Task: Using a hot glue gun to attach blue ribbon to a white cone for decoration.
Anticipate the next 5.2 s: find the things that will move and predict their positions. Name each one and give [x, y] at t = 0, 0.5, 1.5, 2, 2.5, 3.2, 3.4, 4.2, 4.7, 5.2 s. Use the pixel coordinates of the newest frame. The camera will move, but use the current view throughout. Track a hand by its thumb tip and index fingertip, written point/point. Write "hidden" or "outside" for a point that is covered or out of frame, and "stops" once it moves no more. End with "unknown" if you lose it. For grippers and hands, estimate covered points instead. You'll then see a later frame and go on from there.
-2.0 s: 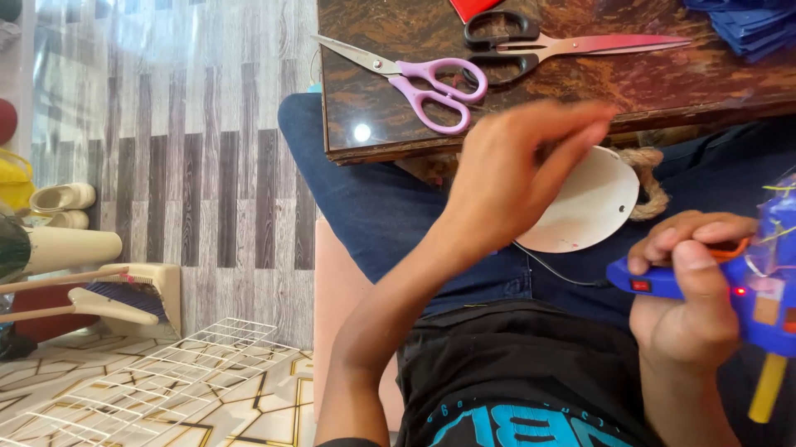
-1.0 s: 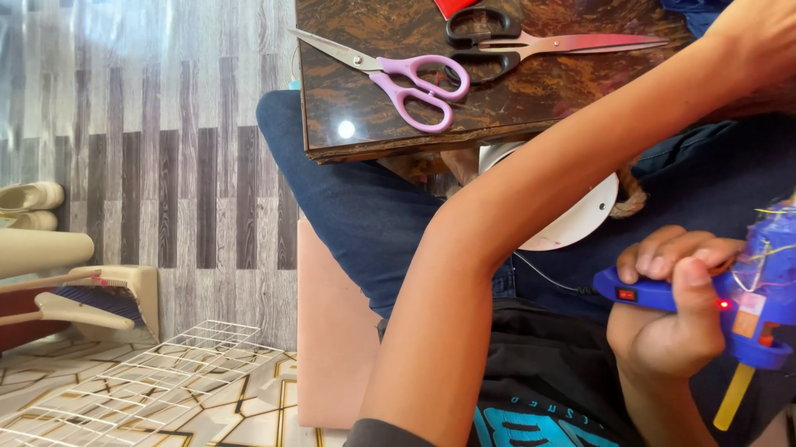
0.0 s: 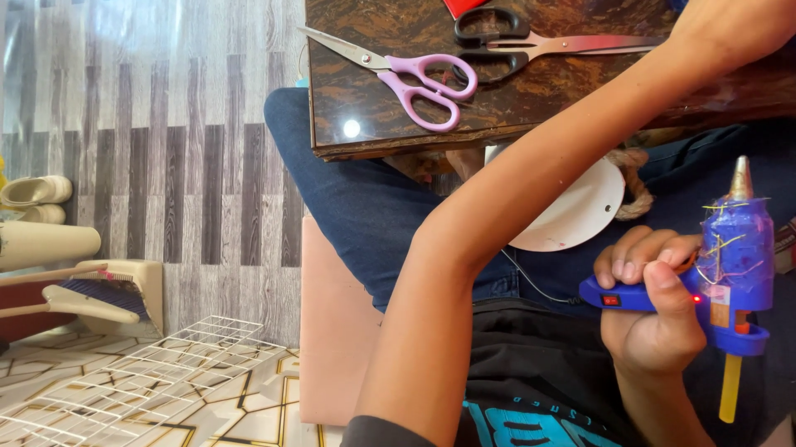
blue hot glue gun: [729, 273] [729, 275] [722, 264] [602, 297] [592, 296] [662, 214] [671, 202] [679, 214] [683, 224] [674, 220]
dark blue ribbon piece: hidden hidden [576, 230] [556, 174] [543, 195] [552, 213] [547, 224] [544, 227] [546, 231] [533, 221]
left hand: [717, 62]/[725, 45] [791, 21]/outside [577, 225]/[577, 212] [541, 172]/[539, 159] [555, 196]/[553, 185] [548, 218]/[551, 206] [557, 227]/[559, 215] [556, 231]/[560, 232] [573, 249]/[563, 240] [559, 230]/[550, 238]
right hand: [656, 271]/[665, 266] [658, 271]/[667, 267] [635, 237]/[658, 236] [561, 279]/[560, 295] [557, 275]/[572, 284] [605, 224]/[614, 203] [616, 237]/[606, 207] [588, 231]/[616, 222] [585, 241]/[615, 232] [584, 233]/[612, 234]

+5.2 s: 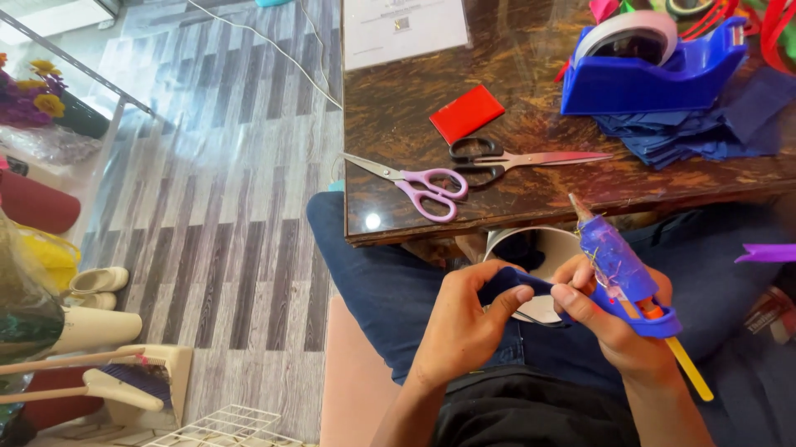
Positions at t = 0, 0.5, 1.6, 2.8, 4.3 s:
blue hot glue gun: [619, 276] [613, 274] [593, 274] [586, 270] [577, 310]
dark blue ribbon piece: [516, 281] [509, 288] [493, 291] [497, 285] [502, 224]
left hand: [533, 286]/[530, 294] [533, 291]/[529, 282] [521, 293]/[505, 243] [509, 289]/[492, 232] [509, 223]/[517, 198]
right hand: [557, 289]/[577, 289] [552, 283]/[571, 290] [538, 284]/[555, 286] [535, 279]/[549, 283] [542, 301]/[545, 304]

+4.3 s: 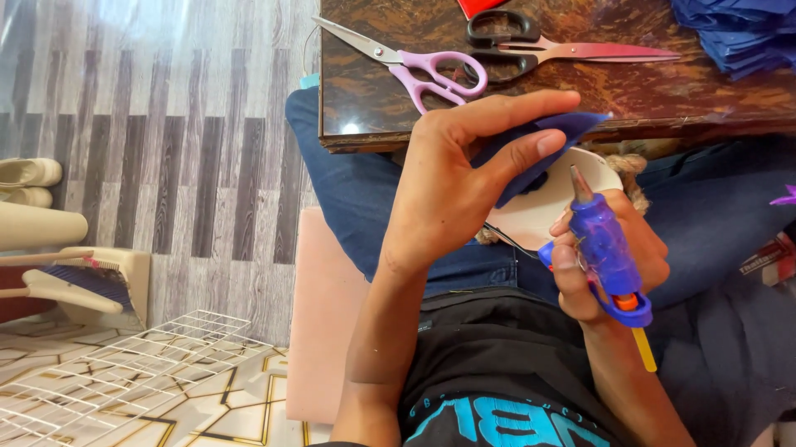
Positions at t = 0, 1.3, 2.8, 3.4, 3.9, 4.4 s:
blue hot glue gun: [606, 255] [609, 264] [674, 195] [661, 193] [671, 195] [659, 204]
dark blue ribbon piece: [545, 137] [556, 150] [555, 208] [547, 213] [546, 216] [540, 210]
left hand: [559, 135]/[573, 99] [574, 154]/[578, 92] [571, 212]/[589, 153] [575, 220]/[597, 164] [584, 225]/[584, 155] [552, 216]/[565, 136]
right hand: [565, 242]/[563, 244] [568, 239]/[575, 257] [605, 232]/[609, 208] [595, 232]/[600, 208] [589, 224]/[615, 210] [569, 221]/[600, 206]

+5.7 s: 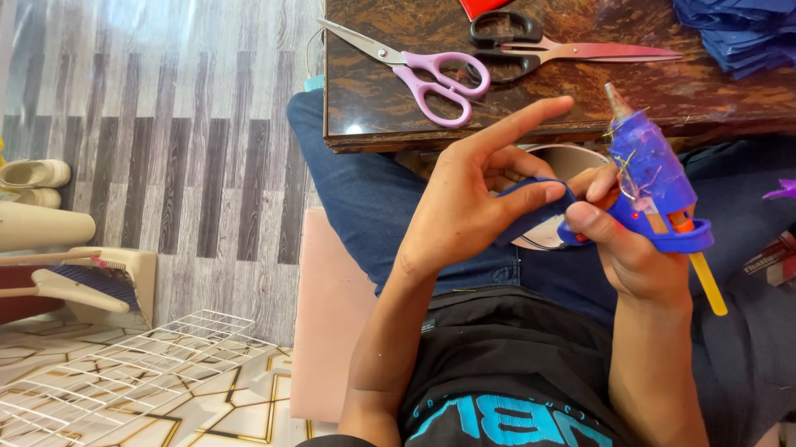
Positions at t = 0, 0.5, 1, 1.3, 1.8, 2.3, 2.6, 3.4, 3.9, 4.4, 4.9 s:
blue hot glue gun: [652, 186] [672, 176] [648, 232] [594, 239] [590, 237] [590, 235] [590, 234] [698, 168] [697, 171] [706, 180] [715, 177]
dark blue ribbon piece: [537, 199] [543, 180] [545, 124] [564, 113] [581, 119] [584, 121] [583, 119] [566, 162] [574, 173] [576, 177] [583, 170]
left hand: [564, 192]/[568, 101] [512, 172]/[515, 157] [513, 116]/[520, 114] [533, 97]/[539, 99] [551, 109]/[557, 107] [553, 109]/[559, 108] [553, 110]/[558, 107] [540, 140]/[547, 143] [544, 188]/[558, 170] [559, 188]/[547, 198] [558, 179]/[555, 187]
right hand: [575, 211]/[593, 198] [586, 179]/[613, 178] [584, 226]/[586, 217] [554, 225]/[561, 238] [552, 228]/[568, 240] [553, 225]/[568, 240] [553, 224]/[572, 245] [604, 164]/[633, 159] [598, 168]/[630, 162] [605, 177]/[635, 170] [613, 174]/[642, 170]

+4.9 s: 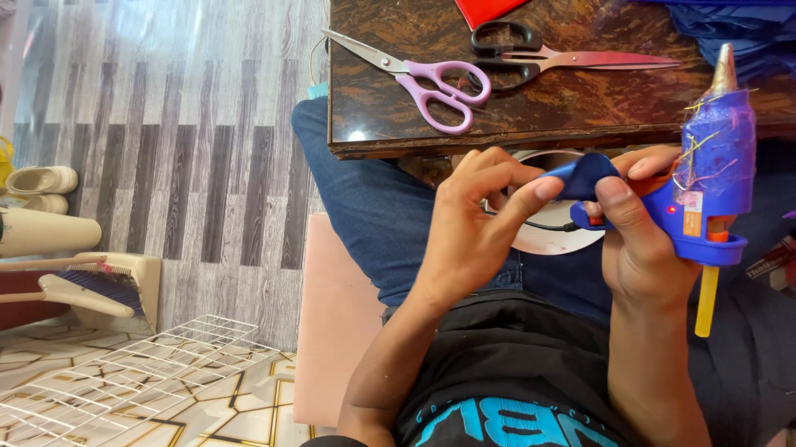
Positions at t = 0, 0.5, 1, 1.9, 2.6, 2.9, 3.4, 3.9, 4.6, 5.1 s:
blue hot glue gun: [709, 181] [687, 181] [594, 261] [587, 259] [567, 237] [651, 245] [663, 238] [678, 217] [688, 201] [670, 189]
dark blue ribbon piece: [580, 175] [574, 194] [543, 141] [560, 144] [544, 141] [565, 153] [574, 169] [580, 172] [586, 176] [575, 183]
left hand: [555, 184]/[552, 192] [558, 205]/[566, 185] [524, 154]/[528, 143] [539, 164]/[542, 152] [520, 154]/[527, 151] [545, 174]/[546, 168] [555, 183]/[560, 176] [558, 192]/[565, 174] [565, 202]/[568, 184] [564, 204]/[565, 204]
right hand: [609, 179]/[638, 174] [593, 190]/[618, 182] [553, 248]/[556, 250] [550, 244]/[566, 259] [536, 228]/[544, 234] [562, 212]/[608, 221] [564, 211]/[615, 211] [581, 207]/[626, 203] [591, 195]/[634, 196] [588, 204]/[616, 192]

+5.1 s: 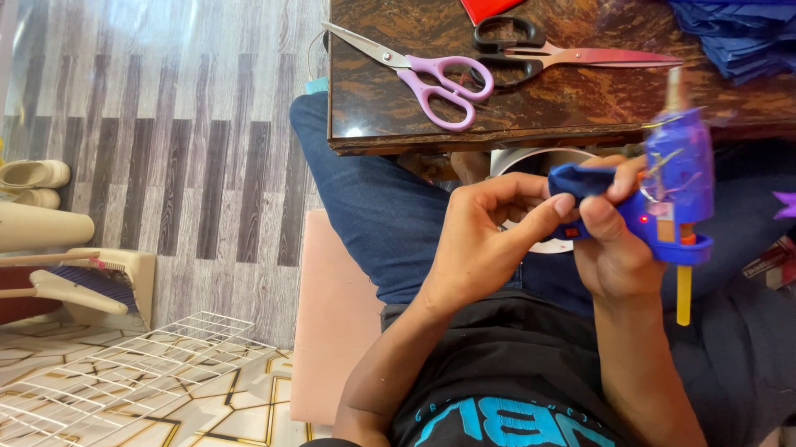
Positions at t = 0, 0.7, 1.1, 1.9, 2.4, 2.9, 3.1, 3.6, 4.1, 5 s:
blue hot glue gun: [674, 189] [668, 189] [636, 181] [703, 173] [676, 197] [667, 207] [668, 206] [655, 199] [669, 198] [726, 198]
dark blue ribbon piece: [580, 181] [564, 177] [574, 192] [527, 166] [542, 171] [555, 178] [553, 179] [535, 183] [539, 185] [461, 162]
left hand: [569, 203]/[570, 203] [569, 210]/[548, 235] [556, 204]/[557, 208] [526, 185]/[528, 202] [540, 191]/[525, 216] [552, 198]/[552, 207] [546, 196]/[547, 216] [547, 193]/[546, 206] [551, 193]/[549, 203] [472, 172]/[472, 186]
right hand: [592, 203]/[619, 191] [580, 192]/[619, 193] [590, 206]/[588, 179] [635, 174]/[646, 164] [590, 198]/[607, 186] [571, 203]/[605, 193] [572, 203]/[604, 194] [564, 206]/[585, 187] [580, 204]/[599, 183] [663, 178]/[659, 179]

